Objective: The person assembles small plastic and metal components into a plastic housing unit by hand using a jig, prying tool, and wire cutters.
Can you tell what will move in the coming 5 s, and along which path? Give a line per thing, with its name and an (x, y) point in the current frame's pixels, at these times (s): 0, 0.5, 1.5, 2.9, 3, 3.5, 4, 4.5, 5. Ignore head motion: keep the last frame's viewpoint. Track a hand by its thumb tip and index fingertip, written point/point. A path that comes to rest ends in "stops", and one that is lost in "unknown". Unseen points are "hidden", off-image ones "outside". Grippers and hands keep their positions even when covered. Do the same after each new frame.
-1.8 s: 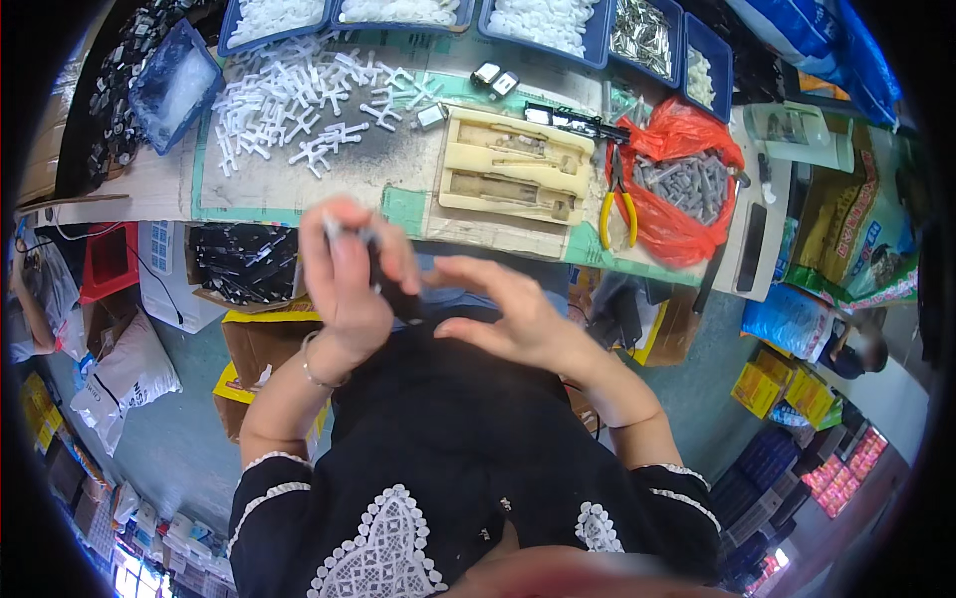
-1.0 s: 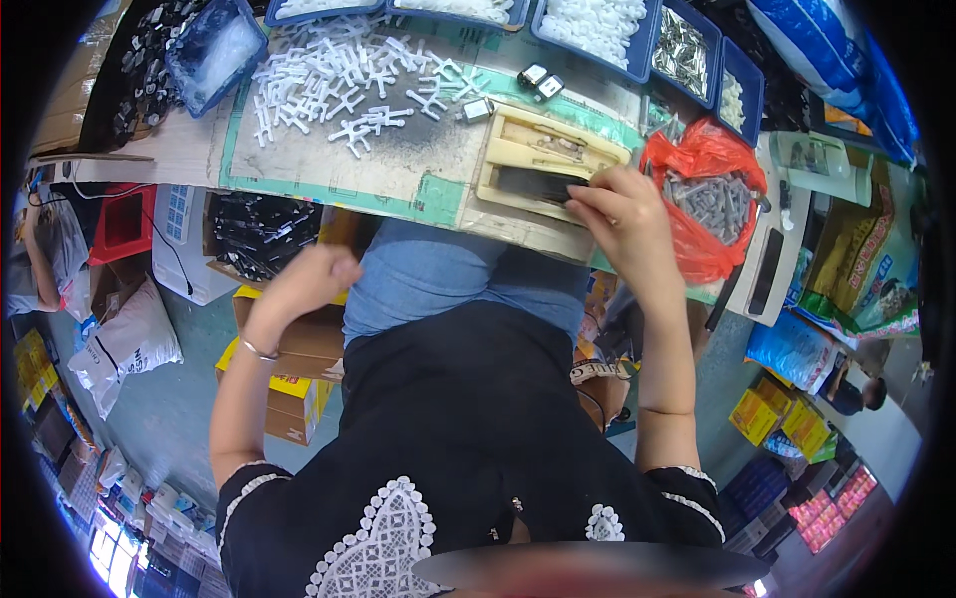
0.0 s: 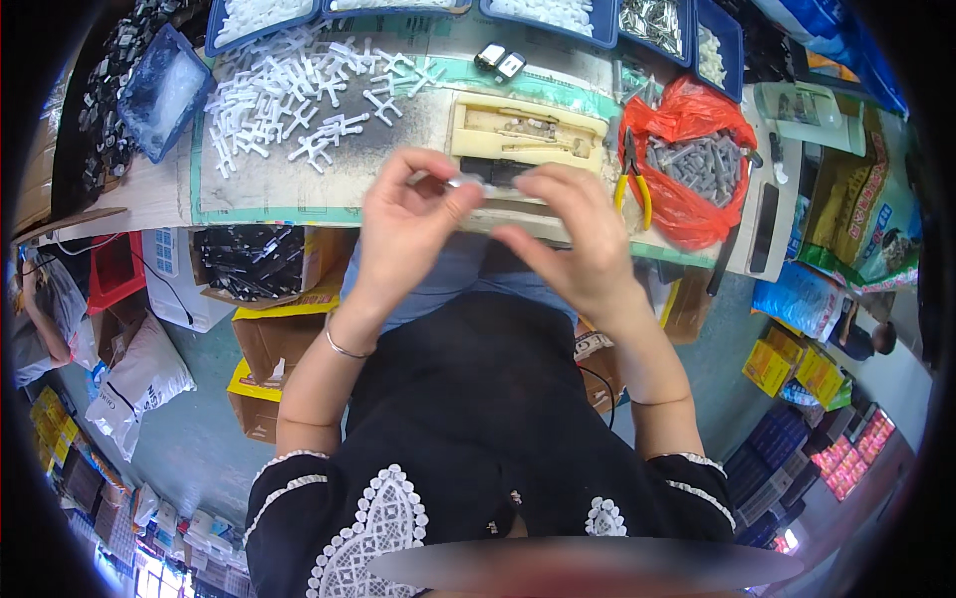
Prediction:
black plastic housing base: (505, 173) (505, 173) (505, 173) (505, 173) (505, 173) (505, 173) (505, 173) (526, 171) (528, 177)
small black and silver block: (468, 184) (480, 171) stops
small metal pin: hidden hidden hidden (623, 32) (609, 57) (573, 128) (530, 221) (502, 174) hidden
small white plastic part: hidden hidden hidden (562, 20) (563, 48) (572, 127) (528, 219) (497, 171) hidden
left hand: (473, 188)/(452, 177) (417, 153)/(364, 87) (389, 107)/(299, 76) (539, 29)/(548, 16) (534, 43)/(543, 37) (528, 116)/(552, 114) (496, 246)/(517, 229) (484, 208)/(494, 183) (512, 181)/(497, 168)
right hand: (511, 220)/(519, 191) (501, 193)/(503, 176) (654, 24)/(655, 17) (643, 30)/(658, 28) (626, 65)/(655, 67) (575, 143)/(606, 164) (537, 235)/(546, 220) (527, 176)/(536, 160) (650, 25)/(655, 20)

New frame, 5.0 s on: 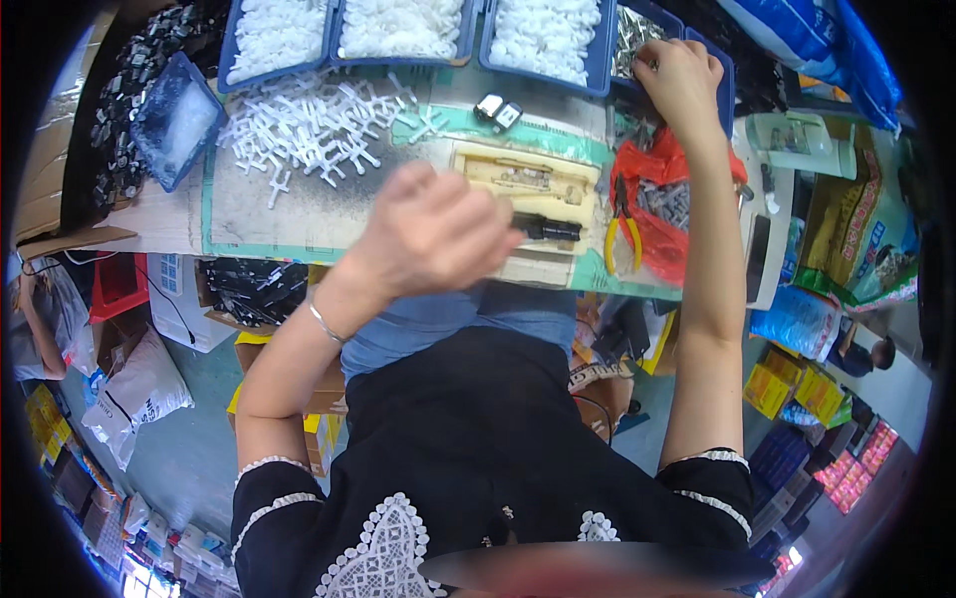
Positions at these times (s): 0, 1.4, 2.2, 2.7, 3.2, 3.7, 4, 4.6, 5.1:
small metal pin: hidden (550, 89) (531, 105) (545, 131) (528, 185) (518, 232) (513, 229) hidden hidden
small white plastic part: hidden hidden hidden (531, 128) (538, 194) (516, 230) stops
left hand: (506, 228)/(491, 217) (429, 16)/(421, 11) (432, 1)/(422, 4) (515, 134)/(518, 126) (519, 205)/(505, 153) (482, 267)/(482, 232) (505, 286)/(516, 247) (490, 235)/(490, 216) (292, 30)/(292, 15)
right hand: (641, 62)/(647, 55) (566, 94)/(560, 87) (547, 108)/(540, 103) (548, 148)/(583, 167) (546, 210)/(560, 204) (528, 246)/(534, 236) (524, 241)/(528, 232) (649, 79)/(656, 65) (642, 44)/(641, 42)

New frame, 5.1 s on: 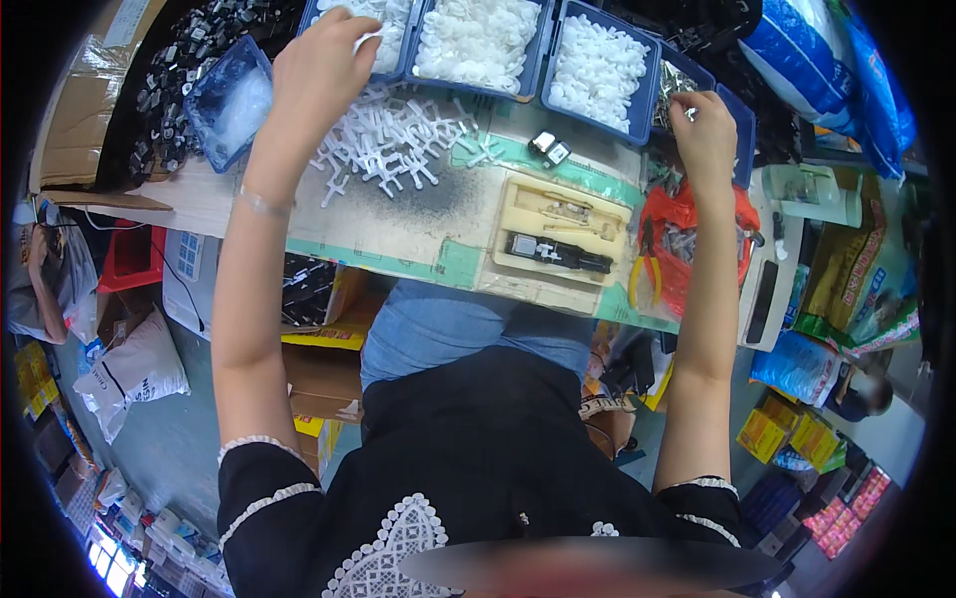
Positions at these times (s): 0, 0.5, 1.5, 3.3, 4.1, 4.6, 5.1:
small metal pin: (680, 108) (682, 114) (579, 239) (562, 259) hidden hidden hidden
small white plastic lever: (369, 36) (381, 10) (570, 244) (558, 259) (564, 257) hidden hidden
gray plastic tube: hidden hidden hidden hidden (625, 168) (641, 168) (646, 186)
left hand: (372, 39)/(373, 24) (391, 16)/(385, 9) (561, 255)/(567, 217) (536, 297)/(556, 267) (464, 166)/(479, 151) (327, 178)/(331, 163) (256, 109)/(261, 104)
right hand: (679, 101)/(677, 98) (687, 113)/(688, 108) (592, 244)/(597, 237) (577, 268)/(572, 249) (632, 189)/(631, 170) (651, 186)/(645, 164) (648, 200)/(655, 179)

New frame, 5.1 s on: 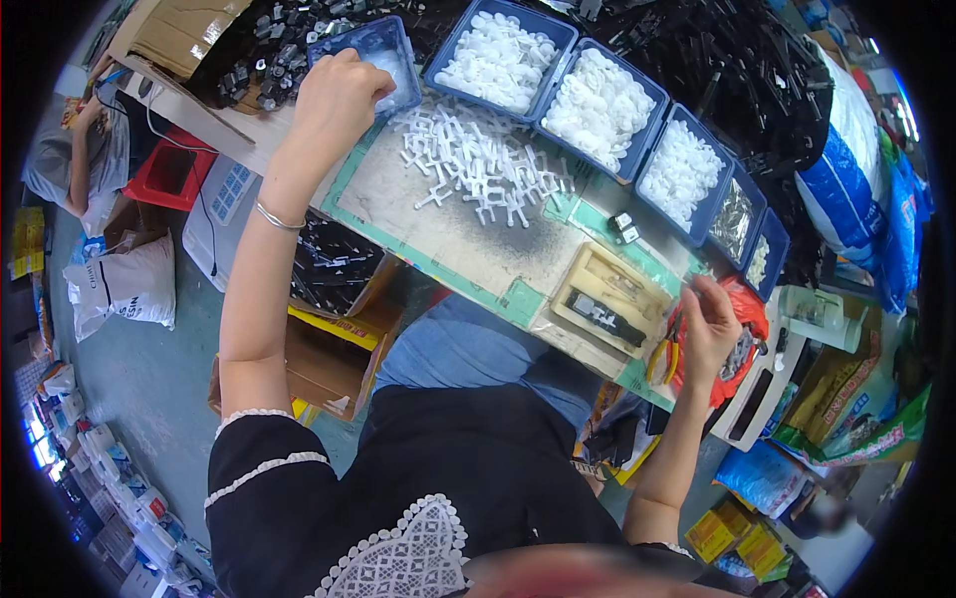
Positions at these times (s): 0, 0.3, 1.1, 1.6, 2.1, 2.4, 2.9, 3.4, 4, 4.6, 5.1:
gray plastic tube: (689, 281) (693, 293) (655, 315) (639, 337) (631, 329) (633, 334) (633, 334) (633, 334) (633, 334) hidden hidden
white plastic plunger: hidden (398, 101) (628, 296) (616, 323) (612, 319) (620, 323) (620, 323) (620, 323) (620, 323) hidden hidden
black plastic housing cover: hidden hidden hidden hidden hidden hidden outside (661, 152) (591, 378) (611, 322) (617, 324)
left hand: (378, 90)/(383, 88) (386, 96)/(395, 92) (595, 286)/(611, 280) (577, 331)/(597, 318) (576, 329)/(604, 315) (573, 246)/(597, 219) (488, 0)/outside (605, 143)/(613, 129) (569, 381)/(596, 367) (582, 321)/(604, 307) (584, 323)/(603, 310)
right hand: (686, 293)/(696, 277) (689, 303)/(703, 282) (632, 340)/(651, 306) (625, 361)/(641, 342) (620, 350)/(636, 330) (655, 349)/(673, 333) (661, 341)/(669, 330) (650, 283)/(669, 250) (580, 396)/(598, 368) (749, 367)/(756, 361) (755, 358)/(764, 359)

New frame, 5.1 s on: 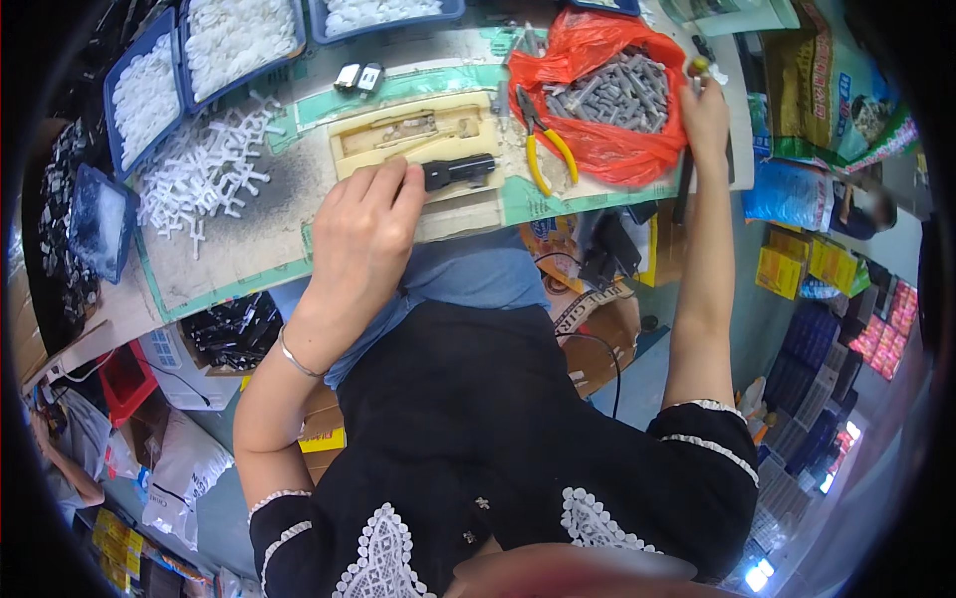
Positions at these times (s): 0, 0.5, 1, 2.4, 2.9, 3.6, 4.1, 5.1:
black plastic housing base: (445, 178) (445, 178) (445, 178) (445, 178) (445, 178) (445, 178) (445, 178) (414, 151)
black plastic housing cover: (444, 172) (452, 171) (451, 169) (446, 172) (428, 170) (421, 164) (398, 170) (415, 146)
small mallet with yellow and black head: (693, 135) (595, 154) (528, 151) (557, 149) (528, 141) (402, 172) (345, 190) (677, 116)
left hand: (405, 203)/(411, 173) (419, 186)/(413, 186) (413, 204)/(417, 176) (423, 199)/(419, 164) (434, 237)/(435, 234) (451, 239)/(445, 230) (456, 247)/(452, 223) (421, 174)/(406, 134)
right hand: (688, 85)/(700, 80) (617, 154)/(603, 117) (553, 157)/(544, 130) (542, 163)/(535, 146) (539, 152)/(538, 145) (426, 184)/(411, 147) (374, 202)/(355, 165) (569, 145)/(582, 142)

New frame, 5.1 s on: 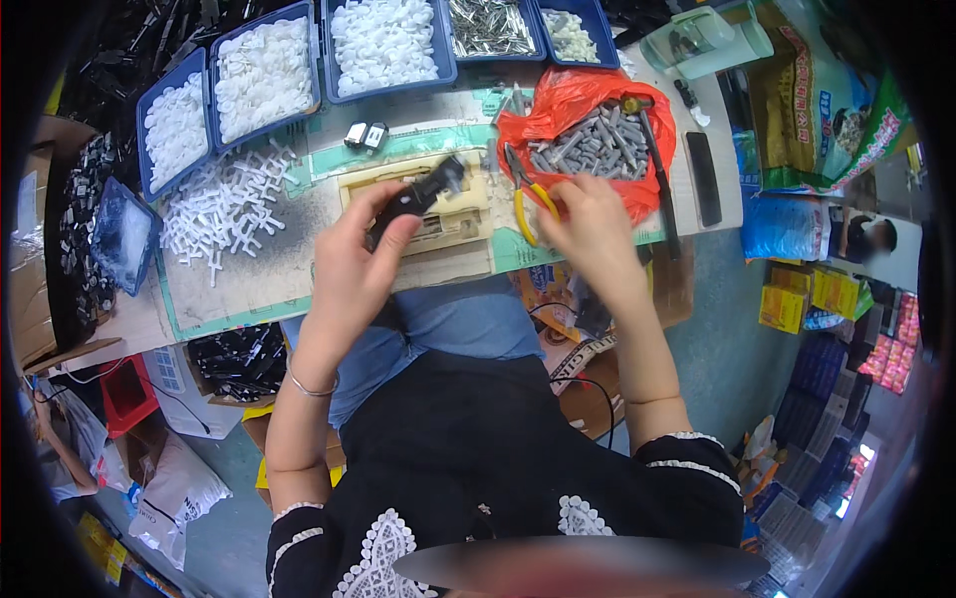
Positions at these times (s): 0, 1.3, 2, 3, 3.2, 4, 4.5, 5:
black plastic housing base: (411, 205) (423, 266) (403, 249) (237, 389) hidden hidden hidden hidden
black plastic housing cover: (411, 200) (421, 262) (397, 250) (236, 386) hidden hidden hidden hidden
yellow-handled wire cutters: (527, 197) (492, 271) (529, 194) stops
black plastic housing base: hidden hidden hidden hidden hidden (423, 212) (404, 232) (399, 236)
small black and silver block: (356, 135) (356, 135) (356, 135) (356, 135) (356, 135) (356, 135) (339, 155) (323, 176)
left hand: (416, 226)/(404, 190) (434, 264)/(431, 235) (334, 168)/(371, 185) (246, 382)/(254, 381) (267, 412)/(274, 416) (284, 341)/(278, 351) (387, 142)/(379, 120) (333, 182)/(321, 160)
right hand: (554, 198)/(566, 195) (480, 292)/(505, 289) (453, 312)/(456, 256) (522, 40)/(524, 23) outside (462, 214)/(459, 202) (440, 251)/(432, 233) (365, 187)/(367, 149)

